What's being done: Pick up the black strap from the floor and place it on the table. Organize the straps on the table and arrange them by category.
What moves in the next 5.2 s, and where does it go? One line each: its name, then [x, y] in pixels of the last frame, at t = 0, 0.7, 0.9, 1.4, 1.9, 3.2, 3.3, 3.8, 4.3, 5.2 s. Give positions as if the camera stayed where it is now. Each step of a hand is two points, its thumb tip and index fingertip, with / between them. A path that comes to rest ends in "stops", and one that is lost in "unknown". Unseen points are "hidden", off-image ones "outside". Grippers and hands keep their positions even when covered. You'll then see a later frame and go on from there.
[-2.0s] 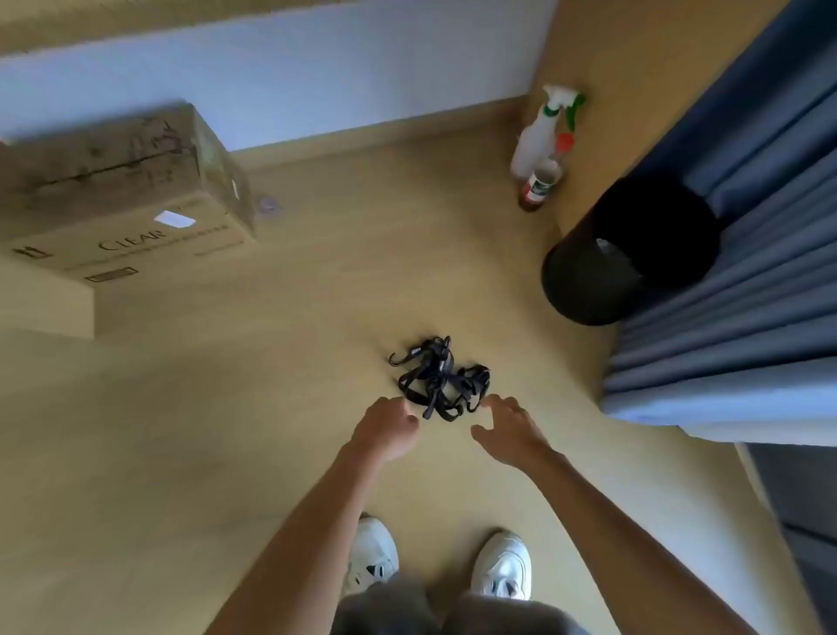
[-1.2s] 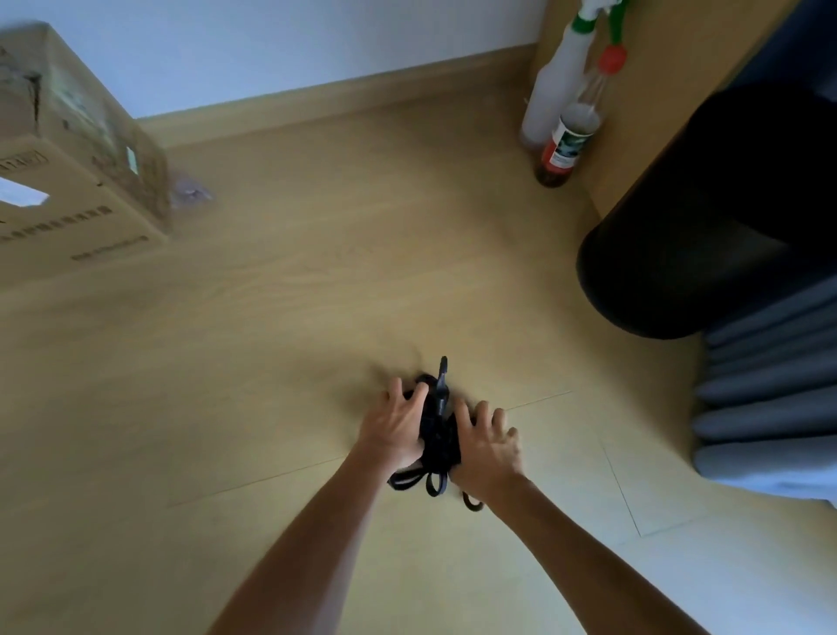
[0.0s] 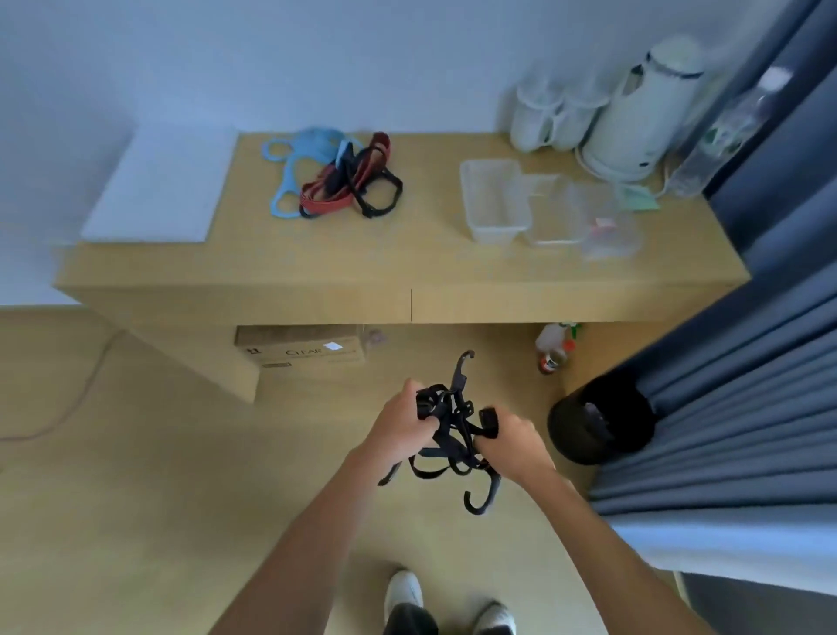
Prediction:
black hooked strap bundle: [451, 432] [387, 296] [402, 220] [382, 109] [346, 86] [356, 60] [354, 52] [349, 13] outside outside
black strap with buckles: [370, 186] [370, 186] [370, 186] [370, 186] hidden [367, 186] [367, 187] [363, 191] [348, 188] [369, 172]
left hand: [430, 417]/[429, 392] [373, 298]/[371, 268] [376, 251]/[376, 223] [379, 164]/[367, 140] [356, 147]/[358, 138] [336, 158]/[342, 152] [335, 158]/[340, 154] [327, 157]/[333, 149] [315, 155]/[328, 141] [332, 149]/[335, 139]
right hand: [483, 440]/[483, 424] [435, 317]/[441, 296] [440, 258]/[447, 244] [414, 183]/[419, 171] [390, 175]/[401, 155] [394, 192]/[386, 161] [393, 188]/[382, 156] [379, 161]/[383, 140] [331, 161]/[332, 152] [361, 115]/[365, 113]

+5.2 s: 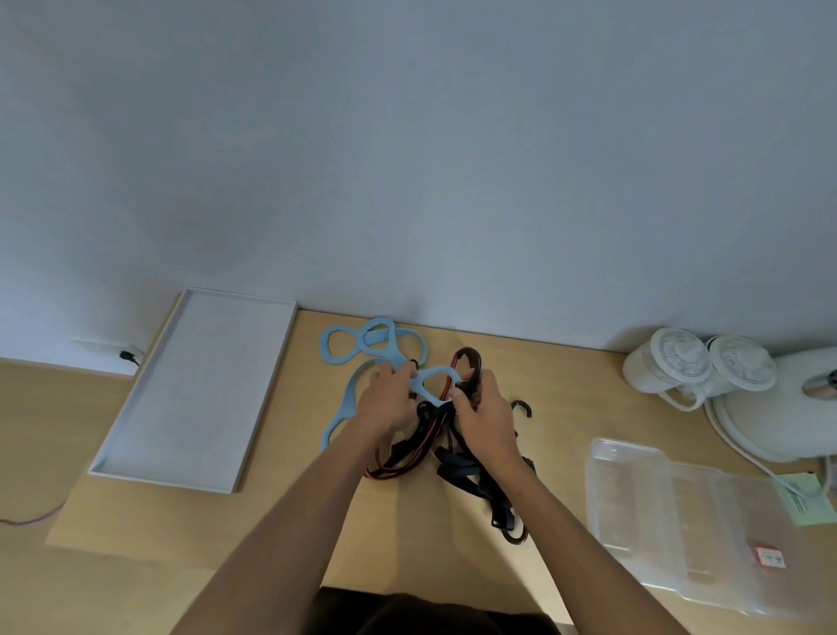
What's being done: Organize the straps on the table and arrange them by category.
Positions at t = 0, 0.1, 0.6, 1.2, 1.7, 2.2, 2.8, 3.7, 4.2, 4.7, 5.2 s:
black hooked strap bundle: [481, 475] [481, 475] [483, 476] [492, 477] [490, 468] [486, 461] [493, 440] [476, 444] [498, 428] [533, 407] [547, 418]
black strap with buckles: [447, 408] [462, 394] [458, 409] [429, 416] [456, 403] [473, 392] [458, 389] [456, 391] [493, 379] [524, 362] [514, 369]
red striped strap: [418, 429] [418, 428] [427, 421] [375, 393] [381, 397] [381, 397] [381, 397] [381, 397] [381, 397] [381, 397] [384, 403]
blue figure-eight resistance band: [390, 357] [386, 360] [373, 349] stops
left hand: [409, 397]/[413, 374] [393, 402]/[400, 380] [440, 434]/[433, 415] [375, 396]/[372, 374] [410, 434]/[411, 398] [442, 416]/[444, 412] [405, 428]/[415, 422] [421, 423]/[421, 404] [467, 425]/[469, 388] [509, 407]/[523, 384] [373, 372]/[366, 367]
right hand: [457, 388]/[461, 379] [473, 391]/[473, 385] [455, 431]/[473, 401] [454, 426]/[461, 379] [465, 475]/[499, 408] [493, 438]/[497, 421] [431, 450]/[416, 422] [460, 454]/[461, 430] [508, 456]/[520, 423] [546, 429]/[564, 399] [380, 423]/[408, 392]

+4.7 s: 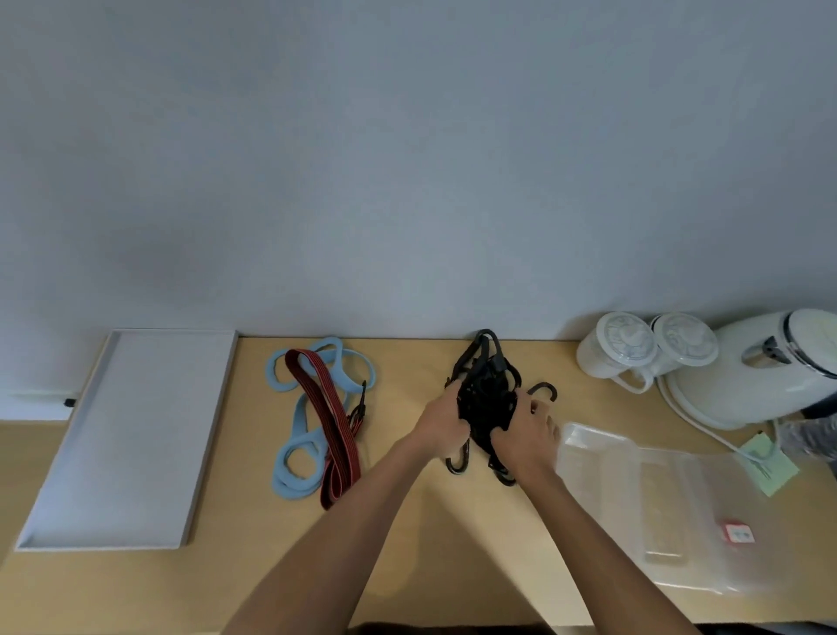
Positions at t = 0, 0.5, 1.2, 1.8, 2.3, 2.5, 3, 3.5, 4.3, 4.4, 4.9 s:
black hooked strap bundle: [489, 408] [504, 418] [504, 418] [504, 418] [504, 418] [504, 418] [504, 418] [504, 418] [504, 418] [504, 418] [490, 399]
red striped strap: [333, 423] [333, 429] [364, 409] [386, 411] [395, 413] [399, 412] [388, 426] [388, 412] [394, 427] [386, 434] [366, 426]
blue figure-eight resistance band: [320, 372] [320, 372] [320, 372] [320, 372] [320, 372] [320, 372] [320, 372] [301, 374] [295, 386] stops
blue figure-eight resistance band: [299, 449] [299, 449] [299, 449] [299, 449] [299, 449] [299, 449] [308, 437] [260, 424] [242, 434] stops
left hand: [460, 416]/[474, 389] [315, 399]/[308, 394] [344, 422]/[343, 408] [356, 395]/[354, 401] [399, 397]/[396, 397] [385, 397]/[390, 402] [311, 426]/[294, 382] [237, 394]/[234, 384] [368, 431]/[367, 425] [363, 434]/[362, 430] [443, 412]/[445, 396]
right hand: [502, 432]/[517, 397] [328, 451]/[358, 413] [389, 423]/[384, 409] [408, 440]/[405, 412] [401, 442]/[401, 418] [380, 437]/[409, 422] [370, 410]/[373, 388] [294, 398]/[286, 379] [380, 433]/[416, 387] [373, 437]/[401, 395] [473, 417]/[489, 380]

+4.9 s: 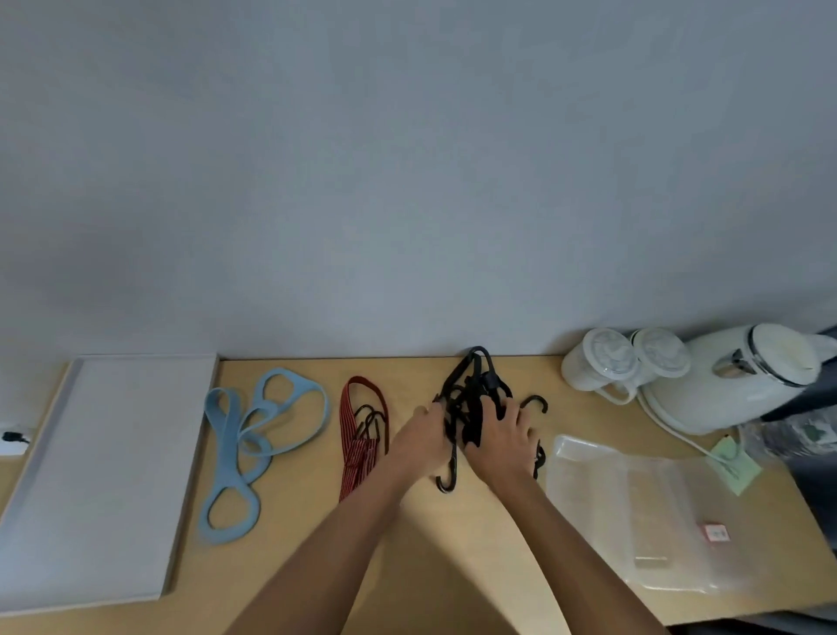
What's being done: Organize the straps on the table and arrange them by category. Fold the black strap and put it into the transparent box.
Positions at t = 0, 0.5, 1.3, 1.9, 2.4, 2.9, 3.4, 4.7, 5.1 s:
black hooked strap bundle: [487, 416] [500, 421] [513, 431] [513, 431] [513, 431] [513, 431] [512, 427] [507, 444] [508, 438]
black strap with buckles: [460, 384] [466, 376] [454, 387] [454, 387] [454, 387] [454, 387] [451, 389] [460, 352] [454, 319]
transparent plastic box: [591, 504] [591, 504] [591, 507] [615, 498] [521, 518] [444, 571] stops
left hand: [443, 432]/[444, 415] [456, 430]/[447, 404] [562, 473]/[549, 449] [588, 469]/[572, 425] [474, 444]/[478, 455] [396, 524]/[395, 524] [415, 467]/[416, 452] [457, 356]/[470, 349] [443, 318]/[456, 311]
right hand: [473, 436]/[486, 397] [488, 426]/[502, 391] [632, 514]/[636, 489] [667, 490]/[664, 476] [528, 460]/[507, 451] [476, 509]/[455, 502] [488, 450]/[474, 438] [462, 380]/[461, 347] [490, 360]/[489, 393]

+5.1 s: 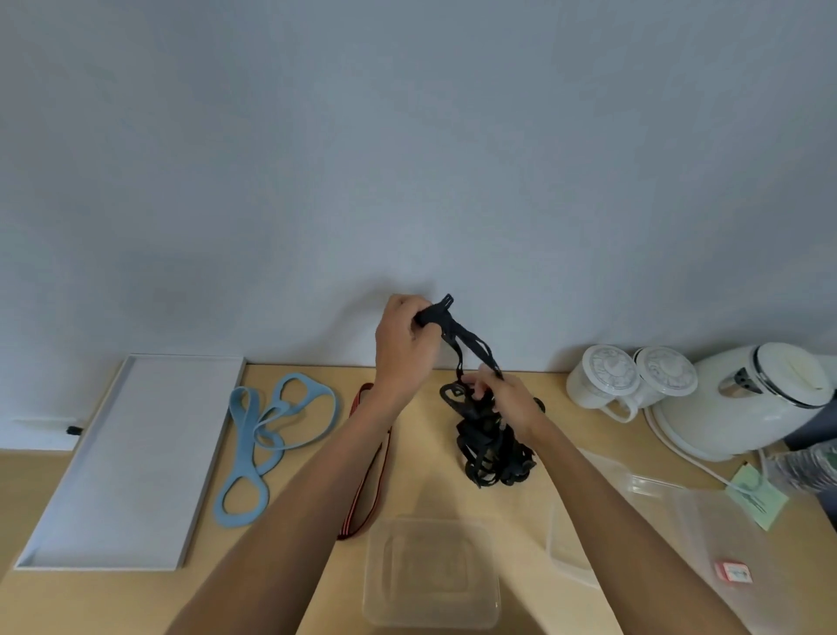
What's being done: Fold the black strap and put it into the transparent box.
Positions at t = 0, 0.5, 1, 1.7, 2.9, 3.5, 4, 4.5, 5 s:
black hooked strap bundle: [490, 439] [487, 426] [484, 429] [474, 420] [492, 417] [486, 420] [489, 420] [495, 418] [479, 421]
black strap with buckles: [451, 330] [484, 345] [474, 345] [479, 339] [504, 318] [494, 346] [502, 322] [544, 306] [475, 360]
left hand: [429, 322]/[440, 315] [441, 384]/[442, 359] [457, 339]/[475, 346] [454, 362]/[465, 346] [498, 359]/[510, 341] [494, 341]/[507, 335] [502, 300]/[503, 317] [436, 379]/[438, 396] [434, 368]/[439, 371]
right hand: [480, 367]/[478, 398] [502, 322]/[474, 352] [489, 366]/[476, 349] [503, 335]/[490, 345] [549, 336]/[536, 329] [504, 386]/[496, 378] [515, 342]/[513, 348] [593, 268]/[580, 277] [522, 389]/[517, 387]

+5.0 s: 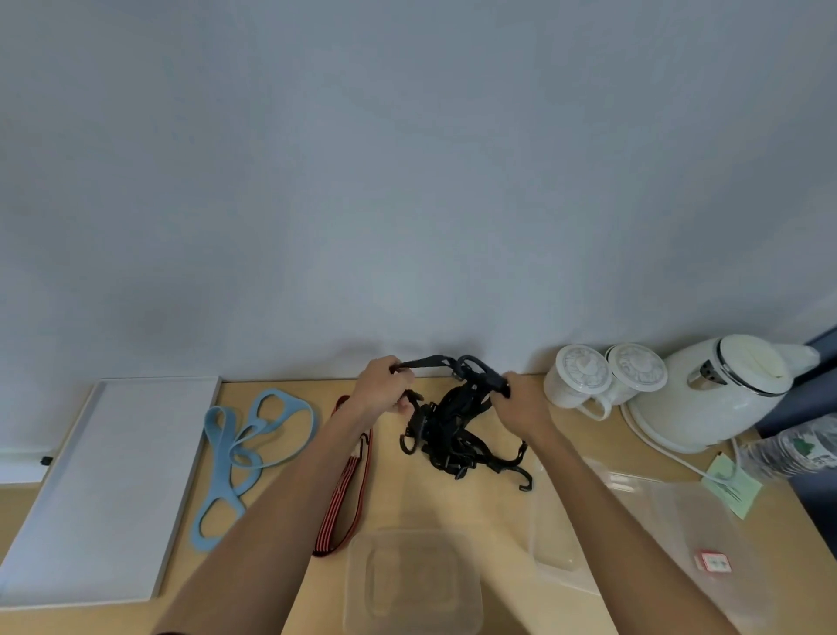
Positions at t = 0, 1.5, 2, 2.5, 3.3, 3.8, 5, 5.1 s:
black hooked strap bundle: [452, 428] [451, 403] [472, 409] [465, 441] [462, 470] stops
black strap with buckles: [451, 367] [434, 374] [410, 380] [415, 361] [438, 340] [488, 335] [414, 365] [415, 369]
left hand: [407, 378]/[412, 380] [423, 388]/[426, 393] [393, 379]/[388, 376] [385, 342]/[390, 329] [421, 339]/[428, 334] [456, 381]/[468, 347] [408, 372]/[410, 372] [408, 382]/[413, 366]
right hand: [496, 394]/[491, 391] [420, 443]/[454, 405] [482, 422]/[472, 394] [476, 468]/[466, 464] [474, 391]/[469, 396] [496, 324]/[474, 330] [403, 399]/[413, 315] [404, 396]/[394, 345]

